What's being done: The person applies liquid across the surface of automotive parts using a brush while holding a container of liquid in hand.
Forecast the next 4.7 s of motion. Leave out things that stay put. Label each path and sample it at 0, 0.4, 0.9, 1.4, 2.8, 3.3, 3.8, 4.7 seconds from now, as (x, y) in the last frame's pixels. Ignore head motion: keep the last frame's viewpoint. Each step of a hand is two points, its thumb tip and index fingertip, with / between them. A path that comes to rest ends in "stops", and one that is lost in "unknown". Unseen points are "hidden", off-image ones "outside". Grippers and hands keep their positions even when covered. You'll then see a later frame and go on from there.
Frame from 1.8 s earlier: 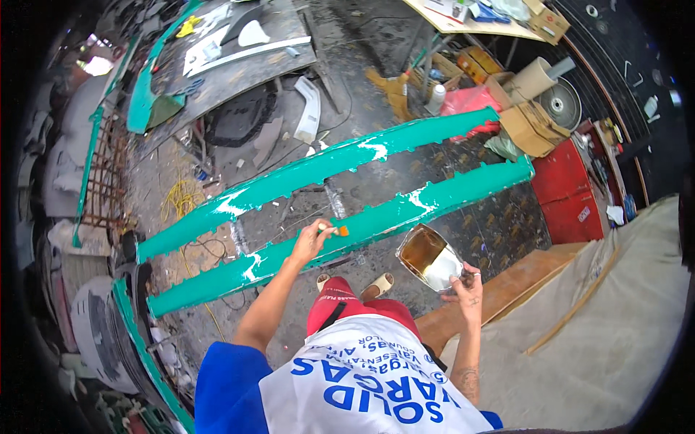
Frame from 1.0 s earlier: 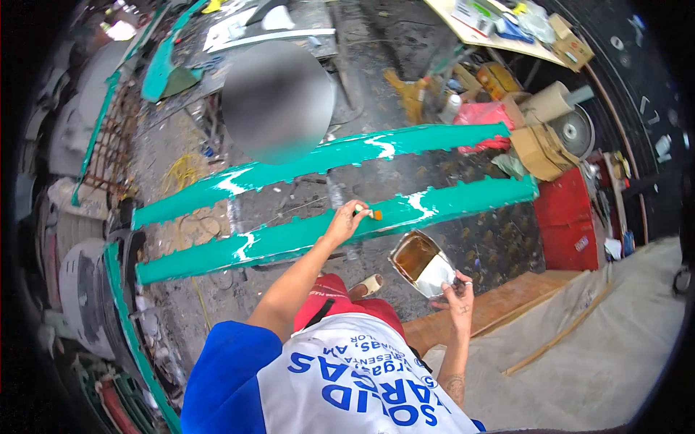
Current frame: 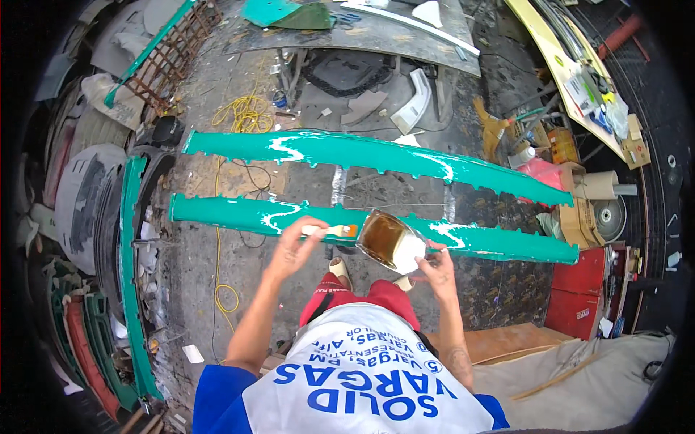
small paintbrush with pale handle: (330, 230) (298, 226) (253, 233) (353, 242) (259, 233) (303, 234) (349, 233) (318, 222)
cut-open metal can of amber liquid: (393, 243) (340, 230) (380, 220) (424, 219) (434, 211) (423, 203) (451, 192) (356, 209)
left hand: (323, 232)/(323, 228) (292, 229)/(291, 224) (253, 234)/(252, 229) (356, 248)/(356, 240) (252, 238)/(253, 234) (314, 245)/(313, 234) (347, 234)/(348, 231) (314, 226)/(315, 221)
right hand: (415, 260)/(429, 242) (359, 239)/(374, 221) (405, 234)/(416, 219) (454, 232)/(460, 215) (464, 226)/(470, 215) (454, 220)/(461, 209) (482, 205)/(486, 193) (377, 208)/(386, 192)

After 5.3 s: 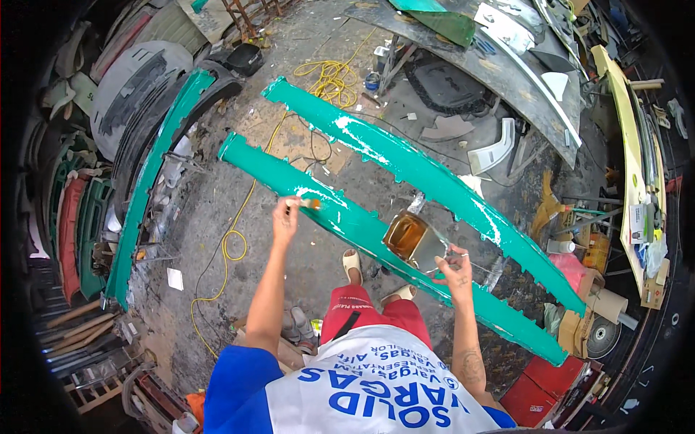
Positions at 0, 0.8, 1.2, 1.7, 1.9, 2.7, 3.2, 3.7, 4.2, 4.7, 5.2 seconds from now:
small paintbrush with pale handle: (303, 203) (283, 197) (307, 200) (344, 205) (364, 215) (363, 207) (336, 190) (317, 188) (342, 196) (351, 202) (279, 182)
cut-open metal can of amber liquid: (417, 243) (484, 267) (493, 269) (508, 281) (507, 282) (505, 280) (502, 283) (503, 272) (466, 249) (378, 217) (378, 210)
left hand: (296, 202)/(299, 201) (289, 194)/(290, 195) (391, 249)/(394, 242) (346, 200)/(347, 200) (375, 225)/(377, 219) (357, 201)/(360, 201) (339, 194)/(341, 191) (314, 180)/(315, 179) (337, 194)/(341, 190) (353, 204)/(356, 202) (274, 180)/(275, 179)
right hand: (436, 260)/(450, 247) (504, 292)/(514, 280) (513, 296)/(522, 283) (524, 307)/(532, 294) (524, 308)/(531, 298) (520, 309)/(527, 298) (518, 308)/(526, 300) (520, 299)/(528, 287) (487, 275)/(498, 262) (397, 231)/(414, 217) (397, 225)/(412, 213)

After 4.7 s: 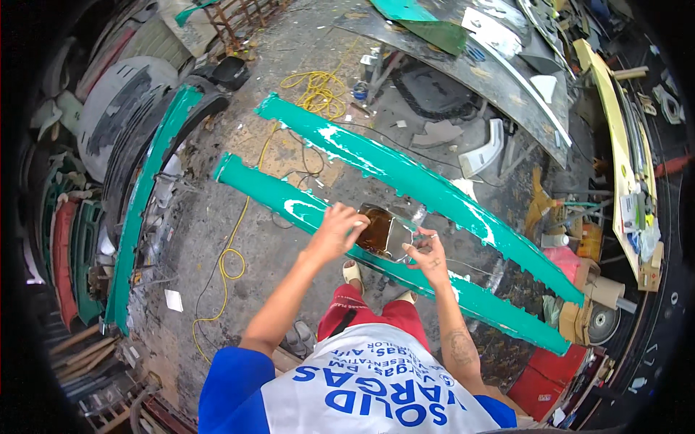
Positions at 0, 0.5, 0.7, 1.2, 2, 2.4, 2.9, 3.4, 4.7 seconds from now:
small paintbrush with pale handle: (359, 222) (280, 202) (293, 204) (291, 206) (404, 244) (333, 212) (278, 181) (343, 214) (351, 206)
cut-open metal can of amber liquid: (384, 233) (384, 226) (413, 233) (473, 271) (507, 334) (467, 337) (419, 320) (394, 329) (320, 305)
left hand: (361, 224)/(364, 222) (275, 201)/(276, 199) (301, 216)/(303, 206) (292, 198)/(292, 197) (406, 247)/(405, 241) (334, 215)/(336, 210) (278, 184)/(280, 181) (354, 222)/(349, 213) (357, 210)/(360, 206)
right hand: (405, 246)/(419, 231) (404, 240)/(417, 227) (435, 253)/(449, 238) (493, 295)/(505, 279) (513, 362)/(518, 356) (467, 371)/(471, 365) (423, 356)/(427, 350) (393, 361)/(406, 358) (309, 338)/(322, 341)

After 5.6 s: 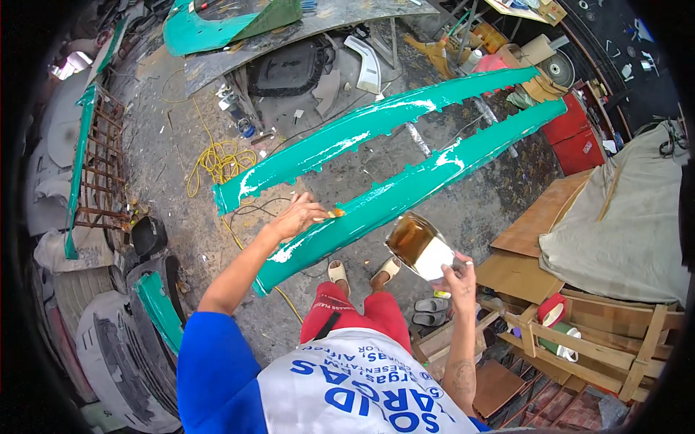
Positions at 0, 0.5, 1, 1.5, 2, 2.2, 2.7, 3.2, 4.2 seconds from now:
small paintbrush with pale handle: (327, 215) (330, 227) (289, 245) (366, 184) (328, 210) (322, 214) (297, 231) (297, 232) (259, 255)
cut-open metal can of amber liquid: (421, 247) (370, 227) (400, 242) (423, 263) (427, 256) (422, 255) (414, 250) (415, 250) (410, 245)
left hand: (314, 223)/(328, 216) (319, 238)/(330, 225) (287, 242)/(292, 243) (359, 188)/(365, 189) (312, 223)/(330, 216) (313, 227)/(325, 218) (290, 243)/(300, 236) (290, 246)/(300, 237) (257, 251)/(257, 253)
right hand: (444, 267)/(455, 254) (391, 242)/(407, 230) (420, 263)/(435, 251) (441, 289)/(455, 278) (449, 282)/(460, 270) (444, 281)/(457, 267) (438, 277)/(452, 261) (440, 275)/(451, 261) (441, 264)/(451, 247)

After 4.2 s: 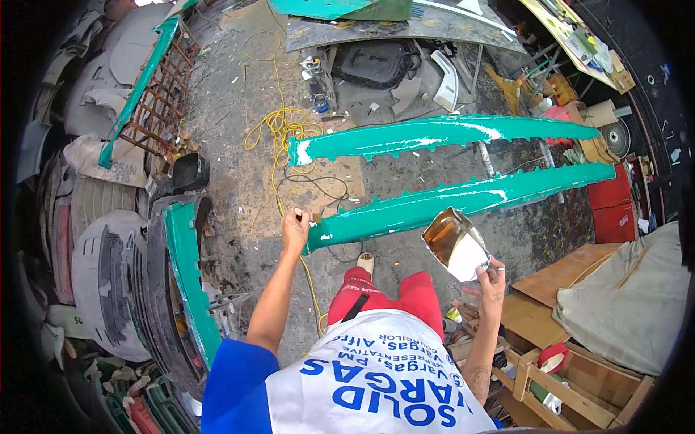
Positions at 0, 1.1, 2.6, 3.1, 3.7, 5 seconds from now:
small paintbrush with pale handle: (307, 217) (387, 224) (306, 247) (314, 241) (410, 218) (380, 224)
cut-open metal can of amber liquid: (456, 245) (489, 218) (404, 196) (457, 170) (487, 159) (481, 148)
left hand: (307, 212)/(306, 214) (398, 235)/(398, 223) (311, 247)/(310, 243) (310, 241)/(311, 240) (415, 220)/(411, 215) (397, 231)/(392, 218)
right hand: (479, 269)/(490, 257) (516, 229)/(518, 213) (432, 192)/(431, 174) (488, 172)/(485, 156) (516, 158)/(511, 144) (509, 142)/(505, 133)

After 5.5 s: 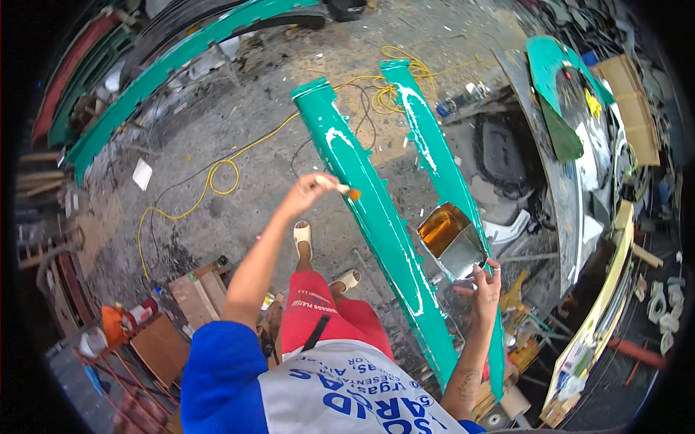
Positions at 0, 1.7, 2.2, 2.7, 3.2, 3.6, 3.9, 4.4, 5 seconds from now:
small paintbrush with pale handle: (339, 188) (309, 161) (374, 270) (383, 271) (332, 206) (371, 261) (355, 233) (325, 165) (313, 137)
cut-open metal can of amber liquid: (453, 241) (441, 239) (450, 261) (413, 277) (437, 275) (472, 273) (495, 268) (470, 256) (377, 256)
left hand: (330, 186)/(335, 184) (311, 178)/(315, 172) (364, 290)/(378, 277) (385, 276)/(389, 269) (323, 207)/(325, 202) (361, 278)/(374, 266) (348, 237)/(354, 234) (317, 160)/(322, 158) (306, 135)/(311, 135)
right hand: (477, 268)/(485, 260) (465, 264)/(474, 254) (472, 286)/(483, 275) (433, 299)/(448, 283) (458, 299)/(470, 288) (489, 303)/(497, 292) (513, 300)/(514, 288) (494, 291)/(491, 279) (395, 278)/(411, 262)

